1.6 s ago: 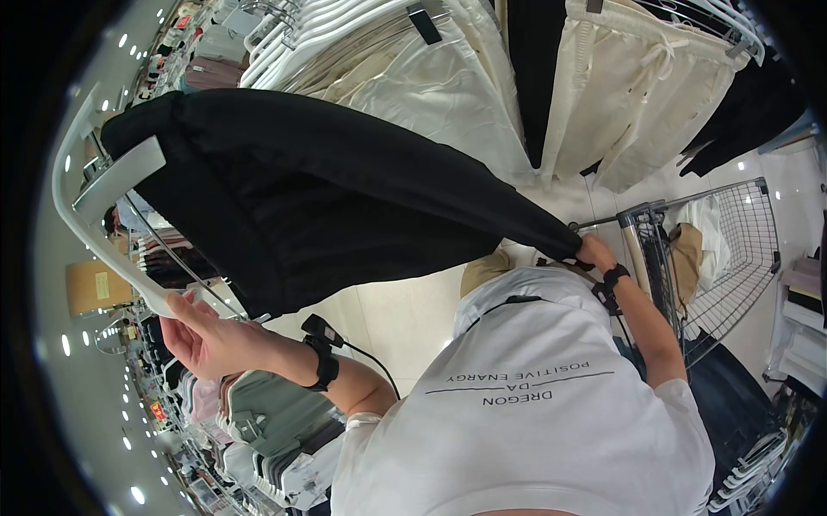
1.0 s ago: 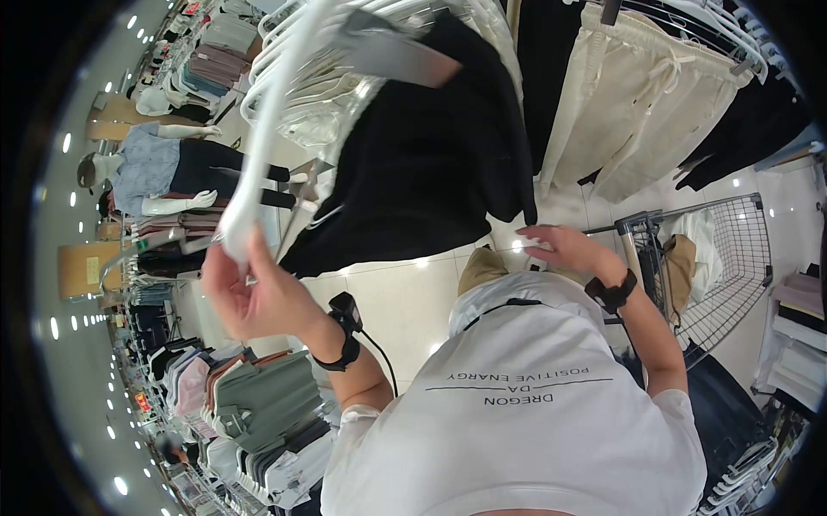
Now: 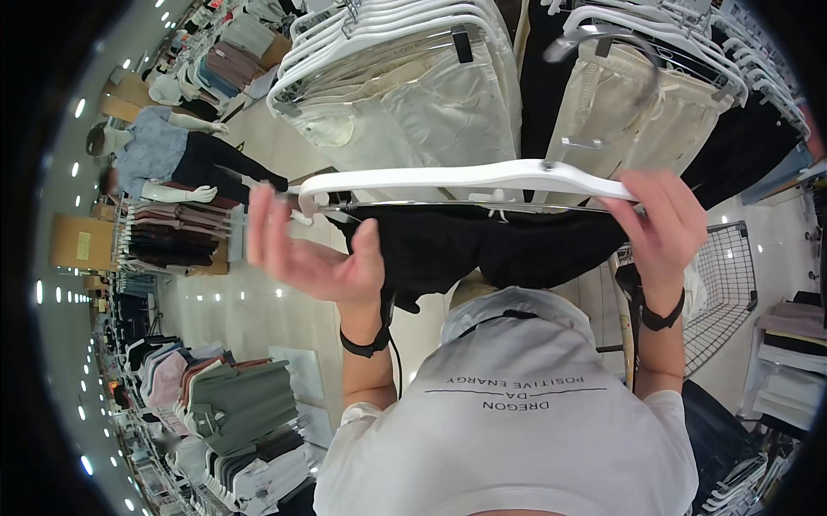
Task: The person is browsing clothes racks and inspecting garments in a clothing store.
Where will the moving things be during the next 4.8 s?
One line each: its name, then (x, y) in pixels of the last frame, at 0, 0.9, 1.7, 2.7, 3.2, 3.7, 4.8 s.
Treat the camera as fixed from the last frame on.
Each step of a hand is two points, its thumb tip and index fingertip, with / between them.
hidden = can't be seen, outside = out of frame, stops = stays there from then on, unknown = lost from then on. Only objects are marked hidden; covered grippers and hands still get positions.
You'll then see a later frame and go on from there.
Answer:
black trousers on white clip hanger: (485, 239) (532, 171) (534, 154) (575, 139) (570, 153) hidden (437, 236)
left hand: (394, 204)/(314, 183) (448, 126)/(462, 129) (504, 185)/(485, 160) (487, 253)/(476, 236) (438, 296)/(435, 292) unknown
right hand: (599, 194)/(626, 179) (591, 164)/(632, 123) (544, 89)/(550, 76) outside outside unknown

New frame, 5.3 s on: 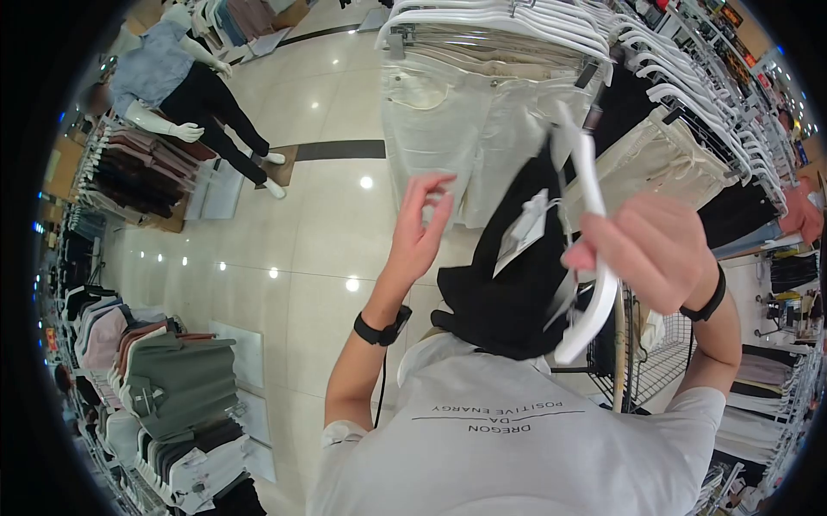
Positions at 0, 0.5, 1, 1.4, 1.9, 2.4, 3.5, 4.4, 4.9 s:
black trousers on white clip hanger: (517, 264) (456, 295) (462, 239) (501, 194) (511, 188) (531, 192) (545, 224) (545, 197) (542, 179)
left hand: (454, 199)/(452, 179) (444, 201)/(418, 163) (404, 155)/(350, 145) (423, 97)/(376, 102) (412, 83)/(375, 85) (438, 81)/(385, 81) (480, 135)/(422, 134) (482, 101)/(431, 97) (455, 87)/(419, 80)
right hand: (571, 251)/(595, 219) (517, 335)/(531, 310) (690, 107)/(589, 101) (560, 189)/(564, 171) (547, 237)/(549, 223) (540, 283)/(544, 277) (539, 240)/(526, 231) (535, 236)/(513, 224) (535, 257)/(531, 215)

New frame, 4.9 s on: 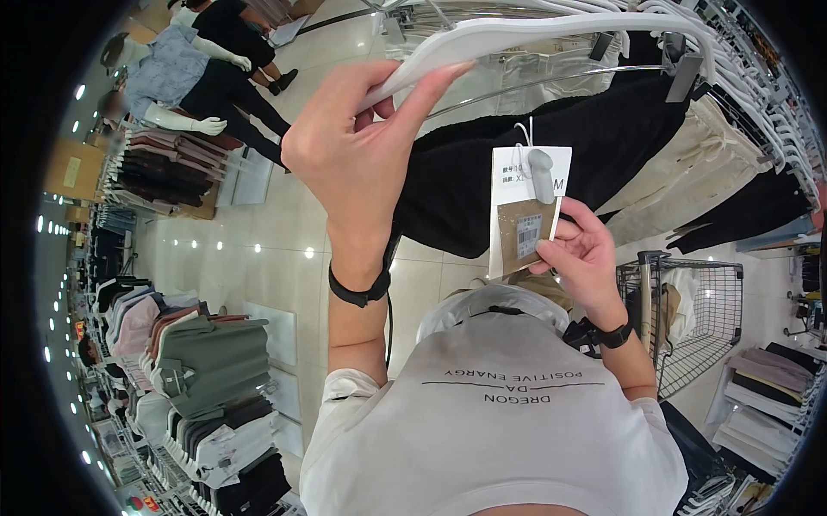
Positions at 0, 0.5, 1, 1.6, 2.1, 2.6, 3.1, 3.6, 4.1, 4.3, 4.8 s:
black trousers on white clip hanger: (543, 161) (560, 156) (575, 153) (572, 135) (551, 142) (527, 141) (505, 146) (524, 149) (514, 174) (531, 186) (504, 190)
left hand: (432, 69)/(394, 67) (490, 68)/(437, 65) (485, 50)/(453, 45) (466, 26)/(420, 23) (449, 26)/(404, 34) (399, 27)/(363, 39) (357, 34)/(323, 51) (436, 68)/(393, 70) (493, 121)/(451, 119) (493, 152)/(465, 148) (527, 247)/(523, 204)
right hand: (543, 245)/(540, 199) (556, 235)/(511, 199) (521, 216)/(507, 203) (511, 204)/(500, 197) (488, 218)/(506, 186) (529, 210)/(537, 196) (520, 224)/(524, 212) (543, 240)/(537, 223) (581, 166)/(557, 159) (514, 155)/(501, 138) (524, 158)/(515, 154)

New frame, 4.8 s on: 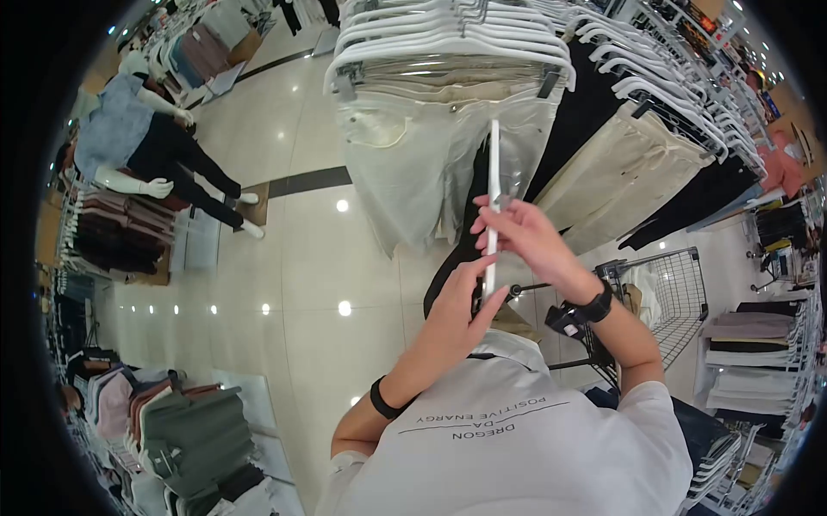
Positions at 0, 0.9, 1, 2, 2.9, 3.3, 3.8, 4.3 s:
black trousers on white clip hanger: (472, 245) (505, 271) (509, 270) (660, 191) (696, 206) (727, 206) (730, 196) (724, 193)
left hand: (502, 296)/(492, 256) (412, 220)/(406, 211) (421, 228)/(410, 221) (576, 150)/(578, 144) (668, 111)/(671, 89) (655, 104)/(665, 89) stops
right hand: (487, 212)/(475, 206) (553, 274)/(532, 250) (564, 255)/(549, 230) (715, 191)/(714, 179) (745, 213)/(745, 209) (781, 224)/(783, 223) (759, 188)/(760, 186) (744, 172)/(747, 172)

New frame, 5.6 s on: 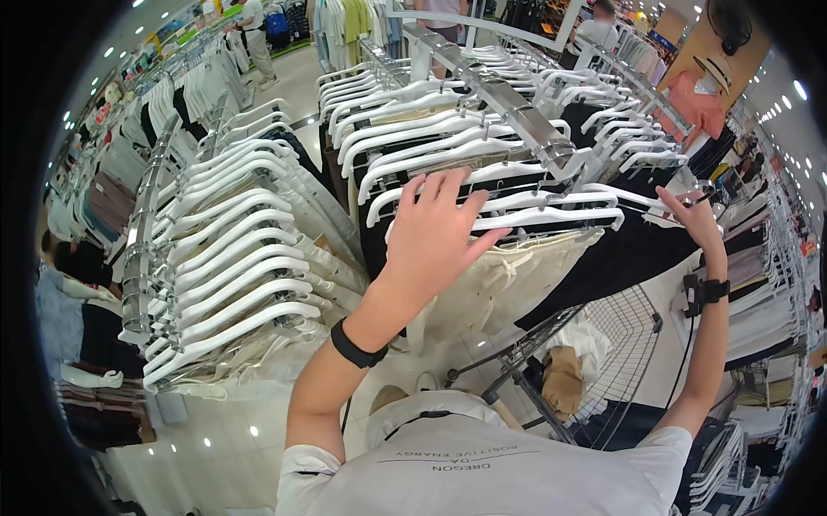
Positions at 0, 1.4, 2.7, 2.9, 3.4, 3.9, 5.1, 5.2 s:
black trousers on white clip hanger: (627, 252) (640, 255) (626, 205) (631, 203) (633, 199) (625, 184) (471, 194) (474, 190)
cream drawstring trousers on white hanger: (504, 281) (503, 288) (507, 288) (507, 288) (507, 294) (503, 297) (489, 296) (489, 296)
left hand: (500, 230)/(482, 195) (510, 230)/(492, 197) (509, 242)/(489, 211) (509, 238)/(490, 210) (510, 242)/(487, 215) (512, 248)/(489, 222) (406, 231)/(420, 206) (419, 250)/(428, 221)
right hand: (661, 191)/(671, 216) (691, 203)/(696, 229) (571, 160)/(586, 169) (580, 165)/(599, 176) (601, 159)/(620, 170) (583, 139)/(604, 153) (539, 163)/(525, 151) (539, 165)/(525, 151)

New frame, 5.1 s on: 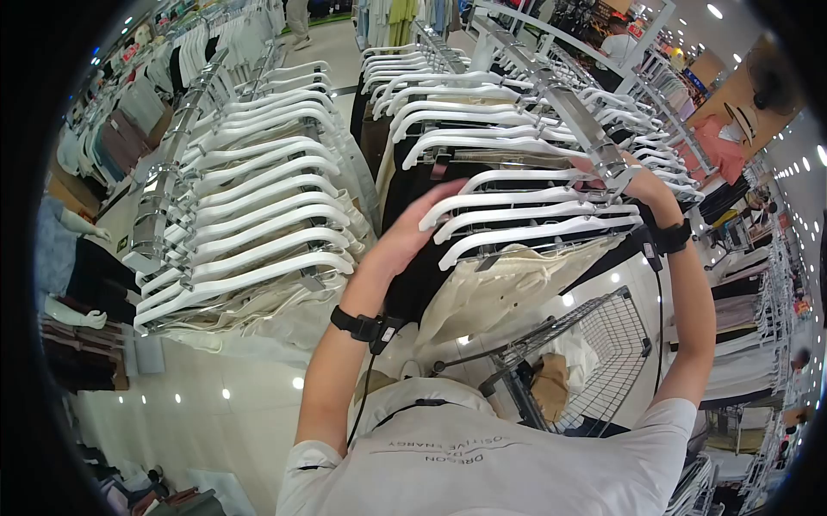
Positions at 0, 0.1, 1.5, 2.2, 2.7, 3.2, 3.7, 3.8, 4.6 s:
black trousers on white clip hanger: (504, 188) (508, 185) (475, 198) (466, 216) (459, 217) (451, 223) (448, 221) (447, 215) (475, 182)
cream drawstring trousers on white hanger: (517, 286) (517, 286) (517, 286) (485, 305) (491, 315) (484, 314) (475, 312) (475, 312) (512, 296)
left hand: (452, 207)/(466, 187) (456, 229)/(468, 204) (417, 280)/(413, 269) (405, 315)/(406, 305) (370, 324)/(370, 313) (343, 339)/(343, 327) (361, 355)/(345, 345) (367, 353)/(353, 348) (464, 185)/(472, 190)
right hand: (586, 170)/(572, 157) (586, 171)/(573, 157) (610, 211)/(617, 207) (536, 277)/(553, 251) (557, 286)/(571, 266) (553, 282)/(565, 260) (549, 276)/(558, 253) (548, 276)/(557, 253) (555, 283)/(561, 266)

